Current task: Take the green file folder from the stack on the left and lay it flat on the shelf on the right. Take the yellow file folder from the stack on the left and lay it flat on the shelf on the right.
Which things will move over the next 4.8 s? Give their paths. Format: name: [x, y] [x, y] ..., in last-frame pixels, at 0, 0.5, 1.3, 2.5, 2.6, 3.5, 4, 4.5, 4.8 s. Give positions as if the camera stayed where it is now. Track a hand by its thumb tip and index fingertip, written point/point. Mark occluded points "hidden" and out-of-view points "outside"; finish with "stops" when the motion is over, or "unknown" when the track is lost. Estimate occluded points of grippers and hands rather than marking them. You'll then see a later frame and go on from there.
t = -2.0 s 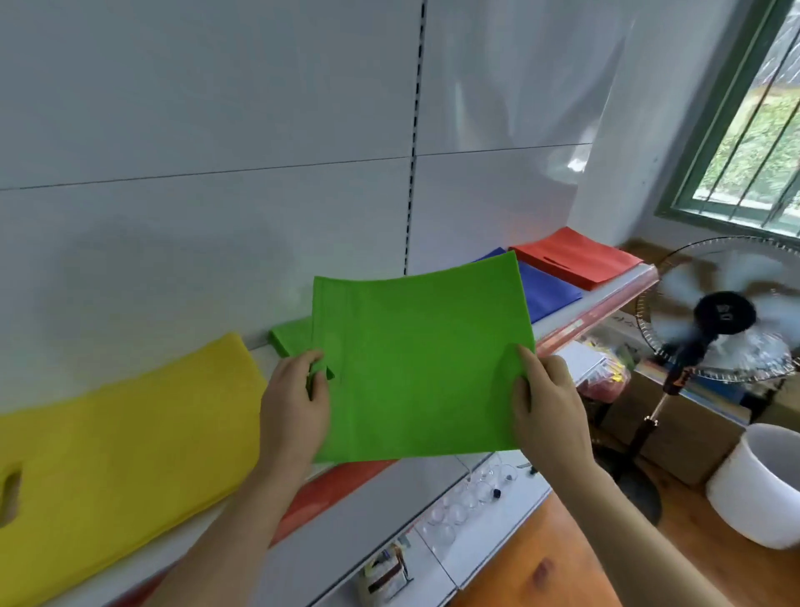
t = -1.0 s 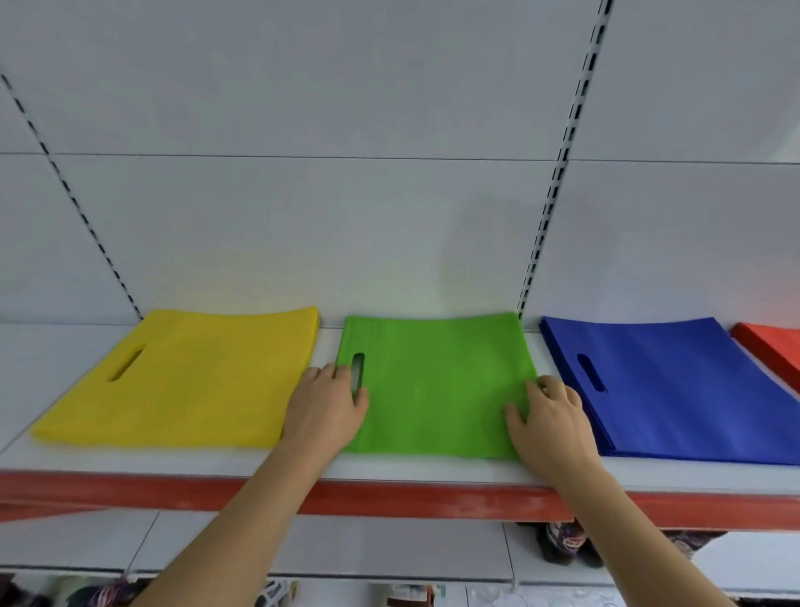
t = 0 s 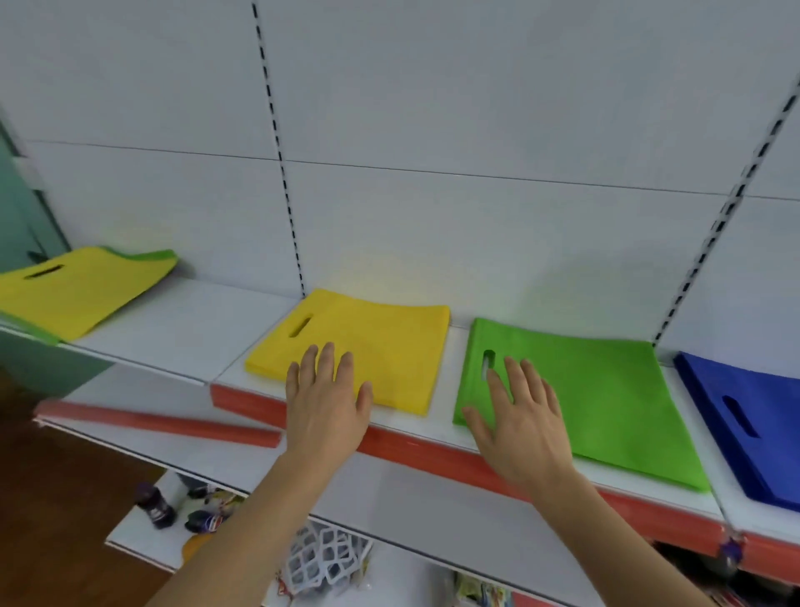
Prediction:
yellow file folder: [78, 288] [78, 288] [78, 288] [123, 299] [130, 299] [150, 249] [172, 263] [248, 309] [343, 353]
left hand: [366, 388]/[345, 361] [109, 424]/[96, 397] [6, 327]/outside [57, 312]/[63, 291] [60, 318]/[63, 288] [45, 249]/[49, 240] [54, 256]/[68, 263] [131, 278]/[127, 261] [207, 318]/[217, 314]
right hand: [469, 407]/[493, 375] [197, 425]/[243, 389] [78, 323]/[122, 307] [119, 311]/[164, 303] [132, 311]/[169, 297] [135, 270]/[136, 266] [142, 297]/[154, 279] [211, 357]/[209, 340] [334, 430]/[340, 406]

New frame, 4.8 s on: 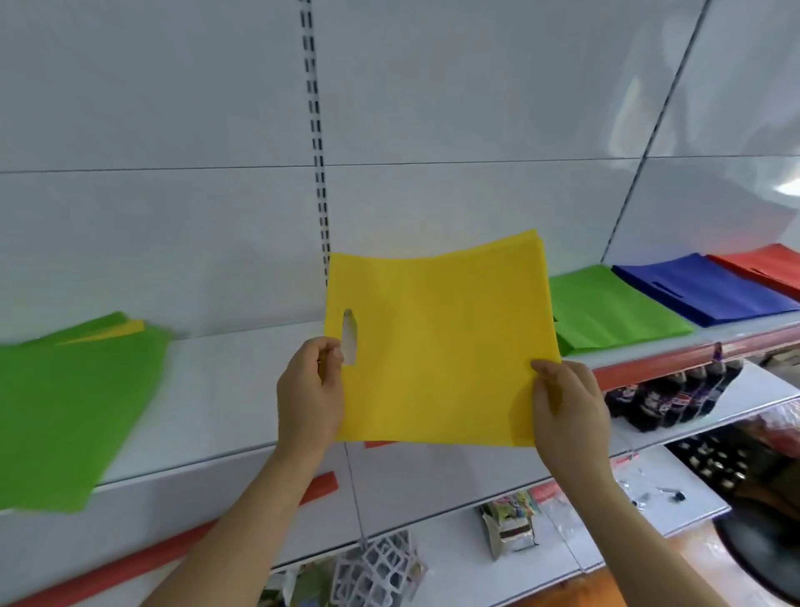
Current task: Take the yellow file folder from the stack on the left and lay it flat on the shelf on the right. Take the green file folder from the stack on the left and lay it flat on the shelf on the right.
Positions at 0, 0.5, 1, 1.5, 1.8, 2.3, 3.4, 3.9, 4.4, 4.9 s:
yellow file folder: [440, 344] [455, 330] [435, 341] [433, 340] [405, 333] stops
green file folder: [69, 413] [69, 413] [69, 413] [69, 413] [69, 413] [69, 413] [84, 421] [109, 418] [115, 418] [121, 412]
left hand: [334, 355]/[338, 347] [382, 349]/[376, 334] [381, 358]/[366, 357] [394, 356]/[367, 350] [373, 364]/[337, 348] [213, 434]/[171, 417] outside outside outside outside
right hand: [546, 388]/[536, 369] [545, 351]/[533, 330] [501, 351]/[504, 334] [492, 347]/[502, 332] [473, 345]/[475, 319] [313, 406]/[323, 362] [50, 424]/[90, 392] [84, 426]/[156, 412] [142, 412]/[168, 369] [142, 405]/[147, 389]

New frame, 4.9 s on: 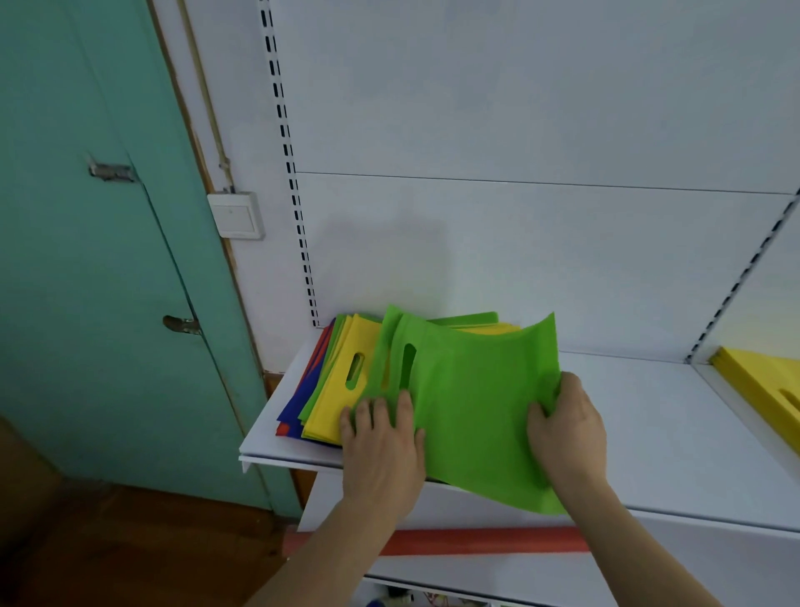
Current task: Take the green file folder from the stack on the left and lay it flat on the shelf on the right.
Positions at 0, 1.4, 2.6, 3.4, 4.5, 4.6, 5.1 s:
green file folder: [472, 403] [491, 336] outside outside outside outside outside
left hand: [423, 429]/[404, 390] [372, 338]/[381, 333] outside outside outside outside outside
right hand: [542, 415]/[551, 401] [620, 392]/[630, 360] outside outside outside outside outside

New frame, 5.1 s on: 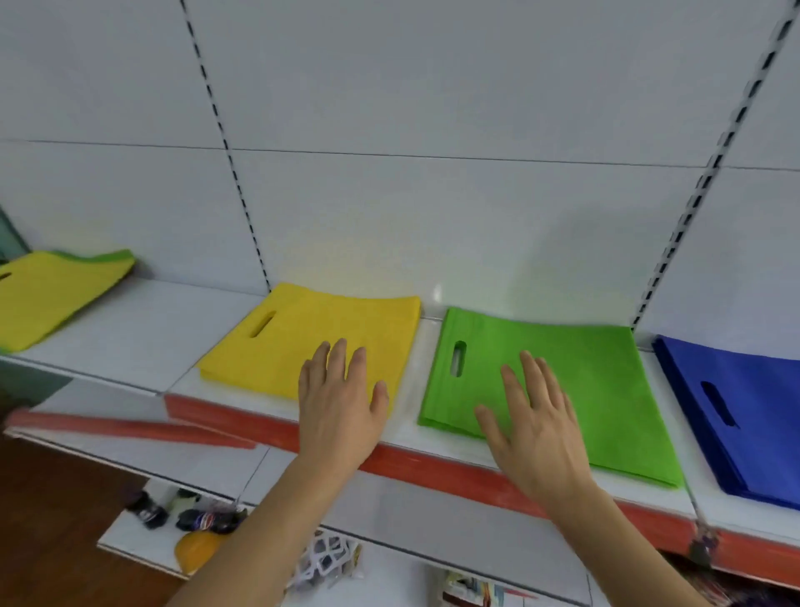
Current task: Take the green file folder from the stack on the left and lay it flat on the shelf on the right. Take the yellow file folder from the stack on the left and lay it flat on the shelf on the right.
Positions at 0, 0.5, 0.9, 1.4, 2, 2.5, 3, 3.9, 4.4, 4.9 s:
yellow file folder: [50, 294] [50, 294] [50, 294] [50, 294] [50, 294] [39, 299] [56, 305] [50, 305] [61, 293] [19, 250]
left hand: [378, 389]/[356, 358] [93, 430]/[72, 395] outside outside outside outside/[18, 299] [11, 316]/[33, 305] [1, 316]/[20, 299] [12, 311]/[17, 287] outside
right hand: [482, 408]/[508, 373] [185, 424]/[233, 370] [14, 427]/[73, 379] [5, 343]/[51, 320] [15, 314]/[63, 298] [25, 323]/[79, 307] [76, 313]/[109, 303] [93, 319]/[102, 313] [107, 303]/[117, 295] [66, 277]/[82, 279]

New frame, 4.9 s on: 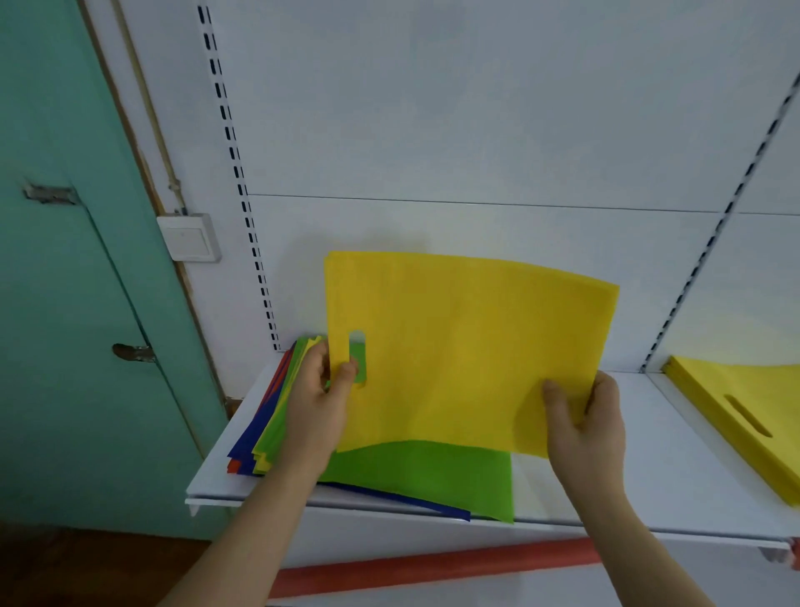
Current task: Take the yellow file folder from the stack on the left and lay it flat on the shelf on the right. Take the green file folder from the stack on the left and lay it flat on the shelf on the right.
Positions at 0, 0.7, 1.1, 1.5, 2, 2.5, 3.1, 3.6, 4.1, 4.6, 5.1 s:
yellow file folder: [465, 353] [558, 405] outside outside outside outside outside [733, 412] stops
green file folder: [419, 473] [419, 473] [419, 473] [419, 473] [419, 473] [419, 473] [419, 473] [419, 473] [419, 473] [419, 473] [401, 409]
left hand: [351, 365]/[353, 349] [425, 378]/[430, 360] [659, 460]/[669, 436] outside [764, 441]/[750, 412] [751, 445]/[712, 426] [761, 448]/[710, 424] [732, 471]/[668, 438] [560, 571]/[488, 522] [389, 498]/[341, 466] [365, 438]/[313, 403]
right hand: [559, 385]/[572, 384] [708, 502]/[709, 478] outside outside outside outside outside outside [675, 575]/[636, 496] [462, 478]/[464, 432] [402, 445]/[406, 414]

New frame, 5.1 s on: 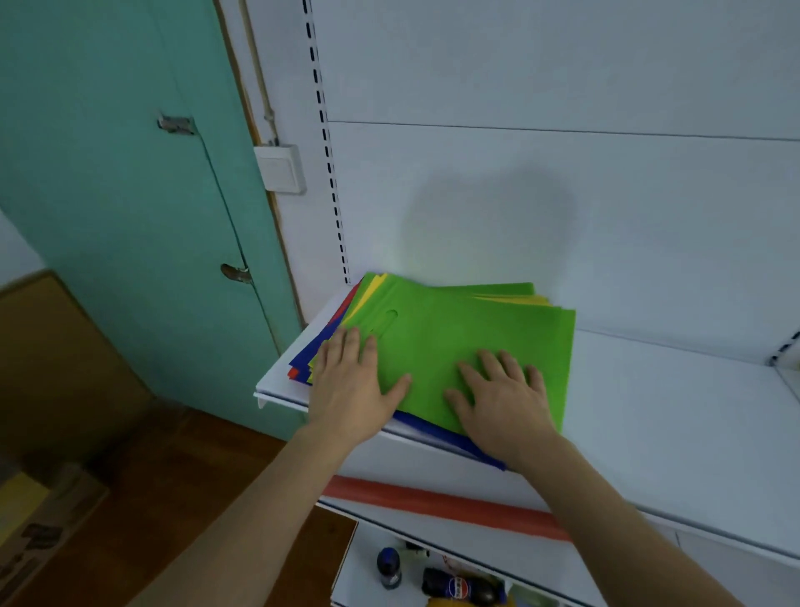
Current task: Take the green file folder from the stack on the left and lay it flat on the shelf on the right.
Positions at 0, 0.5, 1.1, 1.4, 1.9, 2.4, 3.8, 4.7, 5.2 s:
green file folder: [452, 354] [475, 358] [494, 370] [501, 372] [507, 365] [542, 280] outside outside outside
left hand: [412, 374]/[369, 335] [422, 385]/[392, 359] [422, 385]/[416, 339] [412, 396]/[424, 344] [440, 386]/[417, 348] [415, 282]/[412, 261] [772, 485]/outside outside outside
right hand: [447, 388]/[459, 362] [494, 393]/[521, 389] [559, 404]/[567, 407] [558, 408]/[560, 412] [613, 395]/[605, 387] [662, 335]/[667, 341] outside unknown

